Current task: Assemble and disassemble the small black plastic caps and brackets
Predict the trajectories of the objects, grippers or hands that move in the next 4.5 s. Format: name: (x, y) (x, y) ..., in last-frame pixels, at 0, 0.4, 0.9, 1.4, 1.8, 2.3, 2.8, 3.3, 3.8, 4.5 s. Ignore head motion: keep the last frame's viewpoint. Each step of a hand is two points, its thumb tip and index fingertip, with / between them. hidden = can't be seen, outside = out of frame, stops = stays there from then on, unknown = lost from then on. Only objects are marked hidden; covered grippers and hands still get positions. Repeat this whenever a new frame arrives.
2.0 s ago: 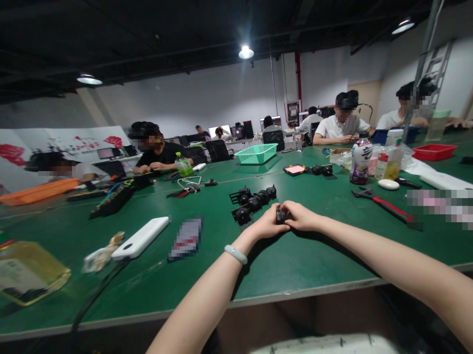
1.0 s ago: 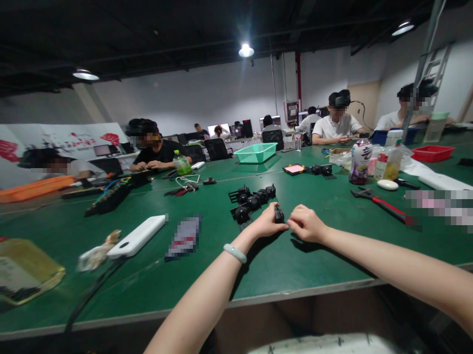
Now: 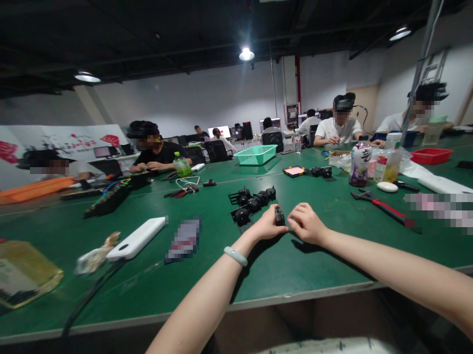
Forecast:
black plastic ring nut: hidden hidden hidden hidden hidden hidden (283, 217) (285, 217) (305, 216) (334, 215)
right hand: (286, 225)/(283, 221) (288, 224)/(285, 220) (286, 223)/(277, 209) (289, 221)/(282, 211) (287, 221)/(283, 215) (292, 219)/(288, 218) (290, 224)/(281, 209) (290, 221)/(281, 211) (299, 219)/(295, 210) (293, 224)/(286, 210)

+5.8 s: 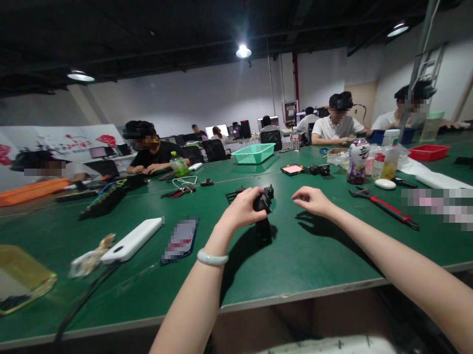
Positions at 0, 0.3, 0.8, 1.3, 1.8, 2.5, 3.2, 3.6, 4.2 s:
black plastic cap body: (261, 203) (288, 225) (286, 222) (285, 222) (284, 221) (285, 221) (285, 220) (286, 220) hidden
black slotted bracket: (263, 229) (293, 241) hidden hidden hidden hidden hidden hidden hidden
left hand: (265, 212)/(265, 196) (290, 238)/(293, 214) (291, 234)/(289, 216) (289, 233)/(288, 216) (295, 232)/(286, 216) stops
right hand: (296, 203)/(293, 200) (300, 229)/(290, 226) (295, 227)/(288, 221) (295, 224)/(293, 221) (294, 216)/(294, 219) (292, 213)/(291, 218) (292, 214)/(289, 215) (293, 213)/(291, 216) (295, 227)/(282, 211)

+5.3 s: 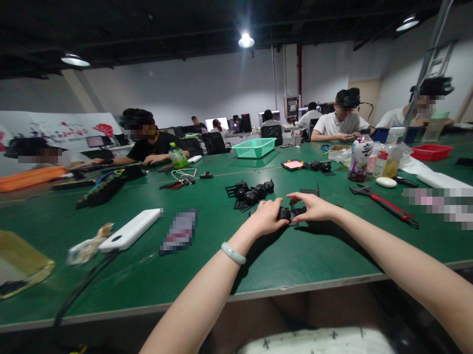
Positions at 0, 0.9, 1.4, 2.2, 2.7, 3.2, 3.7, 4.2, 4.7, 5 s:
black plastic cap body: (284, 212) (224, 208) stops
black plastic cap body: (250, 197) (250, 197) (253, 196) (284, 213) stops
black slotted bracket: (294, 212) (312, 192) stops
left hand: (288, 222)/(285, 204) (232, 213)/(231, 204) (259, 203)/(252, 195) (291, 229)/(287, 210) stops
right hand: (296, 220)/(287, 197) (314, 190)/(314, 180) (305, 192)/(304, 180) (290, 221)/(284, 212) (292, 218)/(294, 221) (291, 211)/(289, 211) (290, 212)/(288, 211) (290, 219)/(284, 207) (293, 214)/(285, 204) (292, 223)/(282, 205)

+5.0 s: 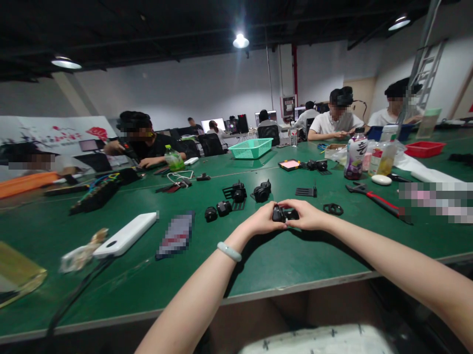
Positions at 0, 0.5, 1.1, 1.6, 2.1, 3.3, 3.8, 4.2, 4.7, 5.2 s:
black plastic cap body: (277, 213) (278, 214) (276, 211) (253, 212) (232, 212) stops
black plastic cap body: (260, 193) (260, 193) (260, 193) (260, 193) (264, 195) (279, 208) stops
black plastic ring nut: (285, 213) (305, 206) (315, 208) (326, 210) stops
black slotted bracket: hidden hidden (289, 212) (306, 190) stops
left hand: (287, 227)/(281, 209) (287, 230)/(281, 205) (279, 220)/(279, 198) (243, 209)/(242, 203) (265, 201)/(269, 197) (286, 221)/(284, 199) stops
right hand: (289, 223)/(278, 206) (307, 216)/(297, 206) (292, 214)/(284, 195) (306, 191)/(306, 184) (303, 188)/(302, 185) (285, 216)/(280, 208) (283, 213)/(279, 206) (284, 215)/(282, 209) (288, 214)/(282, 211) (281, 205)/(280, 211)

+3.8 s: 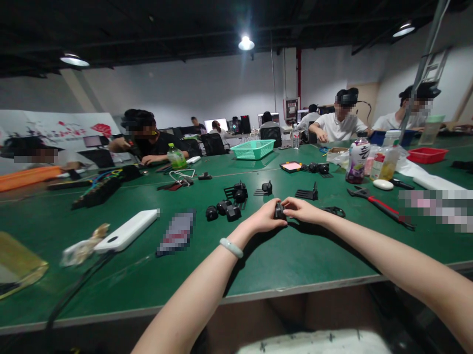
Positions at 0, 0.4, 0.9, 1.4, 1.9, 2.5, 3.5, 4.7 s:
right hand: (284, 214)/(280, 208) (285, 216)/(283, 210) (288, 216)/(283, 212) (282, 206)/(281, 212) (283, 207)/(279, 206) (286, 210)/(286, 216) stops

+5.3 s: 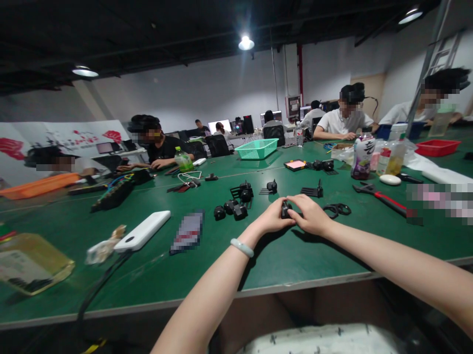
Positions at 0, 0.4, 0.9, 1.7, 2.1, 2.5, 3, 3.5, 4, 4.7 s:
black plastic cap body: (285, 210) (285, 210) (286, 211) (285, 208) (286, 210) (286, 209) (285, 209) (286, 209) (286, 208) (264, 205)
black plastic ring nut: hidden hidden hidden hidden hidden (292, 209) (294, 208) hidden hidden (325, 211)
black slotted bracket: hidden hidden hidden hidden hidden hidden hidden hidden (296, 209) (311, 188)
left hand: (295, 222)/(291, 201) (295, 223)/(292, 200) (294, 222)/(291, 201) (295, 222)/(291, 200) (295, 222)/(291, 200) (296, 221)/(291, 200) (295, 221)/(292, 202) (295, 222)/(289, 197) (289, 219)/(290, 194) (263, 211)/(263, 207)
right hand: (292, 213)/(289, 208) (293, 211)/(290, 205) (291, 209)/(290, 211) (292, 205)/(290, 201) (293, 204)/(290, 201) (296, 218)/(286, 202) (296, 215)/(286, 202) (321, 206)/(318, 198) (295, 222)/(286, 201) (312, 193)/(314, 180)

